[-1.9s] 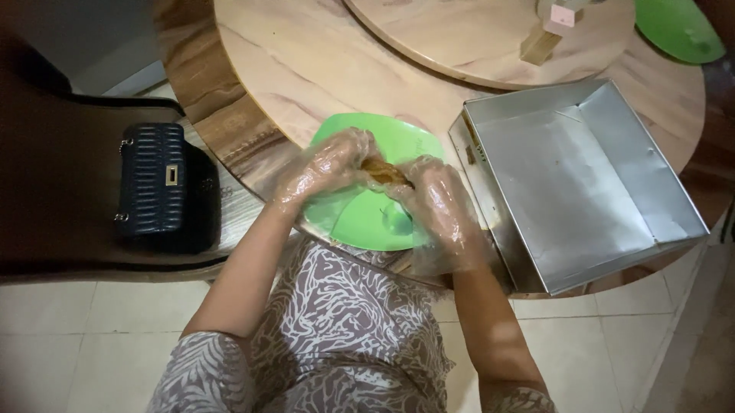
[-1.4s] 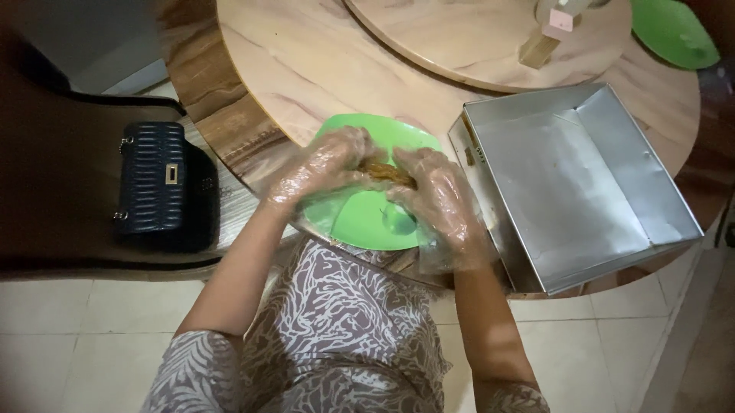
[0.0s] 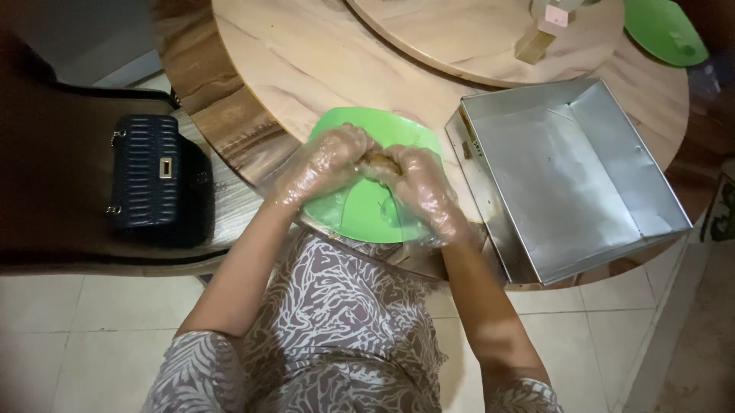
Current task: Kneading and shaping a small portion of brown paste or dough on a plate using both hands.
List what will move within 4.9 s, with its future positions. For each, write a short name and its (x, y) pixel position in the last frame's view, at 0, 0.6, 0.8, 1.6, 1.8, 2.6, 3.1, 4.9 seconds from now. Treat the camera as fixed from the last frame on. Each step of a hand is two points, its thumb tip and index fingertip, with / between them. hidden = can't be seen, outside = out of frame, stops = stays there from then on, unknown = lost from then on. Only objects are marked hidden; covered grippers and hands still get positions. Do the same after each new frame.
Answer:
brown dough: (381, 163) (371, 167) (374, 161) (378, 161) (381, 161) (395, 168) (367, 160) (376, 168)
left hand: (370, 171)/(371, 164) (342, 164)/(338, 153) (351, 156)/(342, 152) (376, 165)/(361, 159) (377, 167)/(366, 160) (383, 168)/(379, 159) (366, 180)/(350, 172) (360, 163)/(348, 159)
right hand: (369, 168)/(371, 172) (381, 193)/(382, 162) (383, 175)/(375, 159) (384, 166)/(384, 164) (387, 171)/(387, 169) (406, 181)/(407, 167) (372, 175)/(377, 156) (395, 170)/(394, 163)

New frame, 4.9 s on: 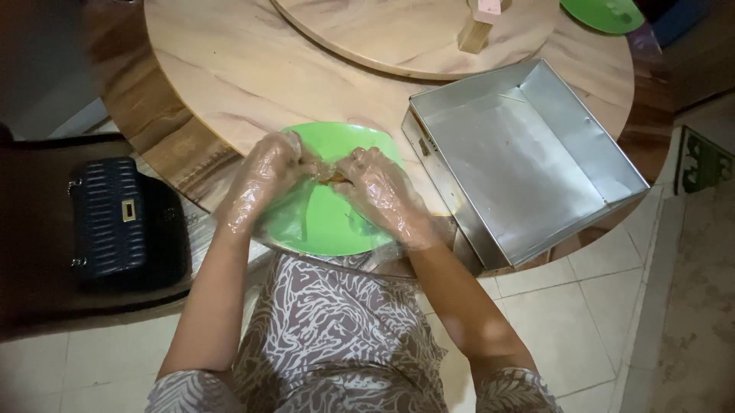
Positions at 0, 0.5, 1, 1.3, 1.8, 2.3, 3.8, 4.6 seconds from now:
brown dough: (331, 178) (330, 168) (332, 169) (342, 177) (341, 168) (343, 176) (355, 178) (353, 177)
left hand: (315, 175)/(301, 173) (333, 187)/(318, 189) (331, 180)/(327, 178) (342, 177)/(333, 169) (346, 188)/(338, 177) (340, 190)/(333, 176) (341, 185)/(337, 177) (337, 178)/(339, 169)
right hand: (350, 177)/(347, 171) (380, 162)/(366, 165) (374, 148)/(353, 149) (402, 161)/(376, 160) (407, 163)/(376, 156) (346, 179)/(360, 178) (374, 188)/(372, 176) (364, 180)/(366, 182)

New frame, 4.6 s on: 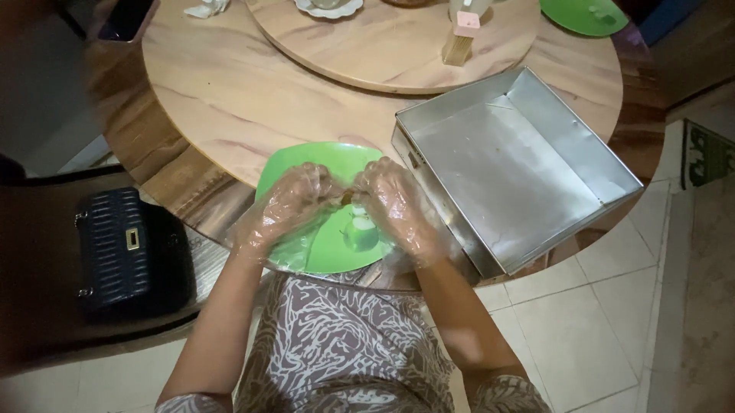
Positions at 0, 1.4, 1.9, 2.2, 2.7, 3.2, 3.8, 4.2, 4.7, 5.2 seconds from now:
brown dough: (346, 196) (363, 196) (339, 196) (338, 195) (335, 196) (327, 196) (336, 199) (337, 197) (356, 199) (337, 199)
left hand: (329, 198)/(331, 189) (348, 195)/(351, 193) (323, 215)/(314, 197) (320, 210)/(320, 192) (317, 213)/(321, 193) (299, 206)/(300, 190) (324, 210)/(326, 197) (330, 213)/(331, 199) (349, 214)/(341, 198) (325, 230)/(325, 201)
right hand: (356, 199)/(359, 201) (372, 197)/(369, 196) (351, 207)/(354, 198) (354, 212)/(357, 193) (354, 206)/(351, 195) (343, 210)/(341, 199) (348, 208)/(347, 199) (347, 210)/(346, 196) (362, 217)/(361, 200) (341, 219)/(339, 196)

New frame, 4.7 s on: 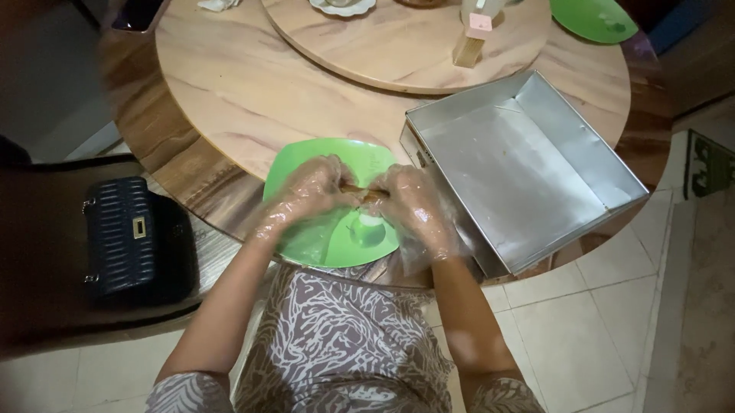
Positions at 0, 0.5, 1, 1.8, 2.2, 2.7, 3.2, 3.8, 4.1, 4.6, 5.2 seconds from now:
brown dough: (364, 194) (345, 193) (320, 192) (320, 192) (349, 196) hidden hidden (324, 183) (332, 181) (313, 185) (336, 189)
left hand: (357, 208)/(349, 192) (332, 223)/(334, 194) (295, 208)/(301, 191) (297, 206)/(305, 190) (343, 213)/(347, 192) (305, 182)/(307, 171) (343, 214)/(348, 188) (328, 204)/(320, 190) (314, 196)/(314, 187) (296, 181)/(296, 190) (310, 203)/(311, 187)
right hand: (369, 212)/(368, 195) (348, 213)/(347, 190) (340, 202)/(339, 188) (362, 205)/(350, 185) (363, 203)/(363, 193) (329, 214)/(330, 130) (298, 212)/(290, 160) (337, 189)/(339, 184) (335, 184)/(343, 187) (326, 187)/(329, 191) (356, 208)/(355, 194)

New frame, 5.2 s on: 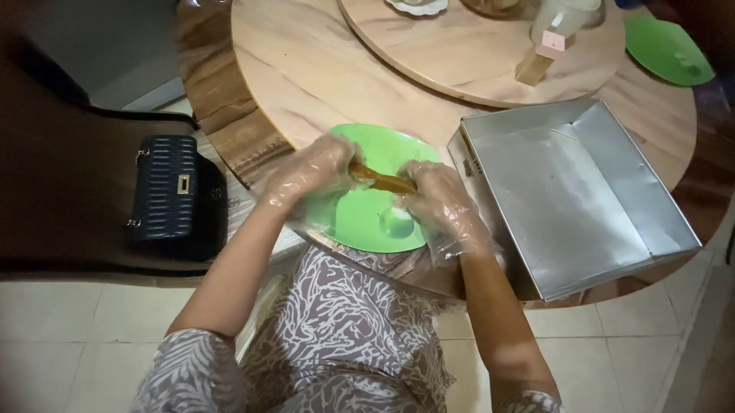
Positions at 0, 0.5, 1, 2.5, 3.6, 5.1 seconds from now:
brown dough: (382, 180) (378, 169) (382, 179) (369, 171) (396, 179) (395, 182)
left hand: (355, 189)/(358, 174) (357, 174)/(365, 153) (362, 182)/(354, 178) (352, 179)/(344, 168) (388, 176)/(379, 172) (385, 179)/(378, 169)
right hand: (399, 202)/(400, 188) (396, 193)/(398, 176) (393, 199)/(394, 181) (377, 185)/(373, 164) (406, 184)/(413, 185) (404, 197)/(405, 188)

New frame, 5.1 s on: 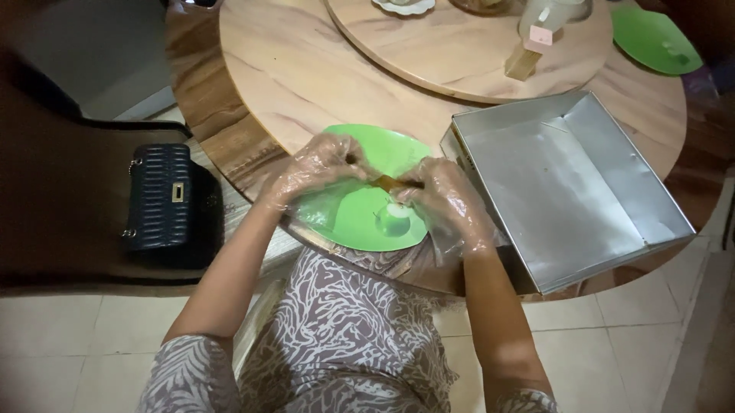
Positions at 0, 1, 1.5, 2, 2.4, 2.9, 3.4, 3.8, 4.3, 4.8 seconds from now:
brown dough: (387, 182) (376, 174) (379, 177) (370, 174) (363, 175) (377, 178) (376, 177) (381, 178) (366, 171) (362, 178)
left hand: (377, 180)/(370, 170) (353, 192)/(342, 189) (379, 209)/(369, 183) (364, 194)/(357, 183) (357, 190)/(342, 184) (366, 196)/(360, 174) (374, 196)/(356, 175) (375, 191)/(365, 175) (370, 154)/(365, 140) (351, 145)/(351, 135)
right hand: (397, 197)/(398, 188) (378, 195)/(385, 189) (373, 202)/(369, 160) (374, 192)/(381, 180) (373, 185)/(384, 191) (384, 186)/(382, 173) (386, 191)/(386, 176) (378, 187)/(384, 174) (387, 186)/(383, 169) (369, 189)/(378, 178)

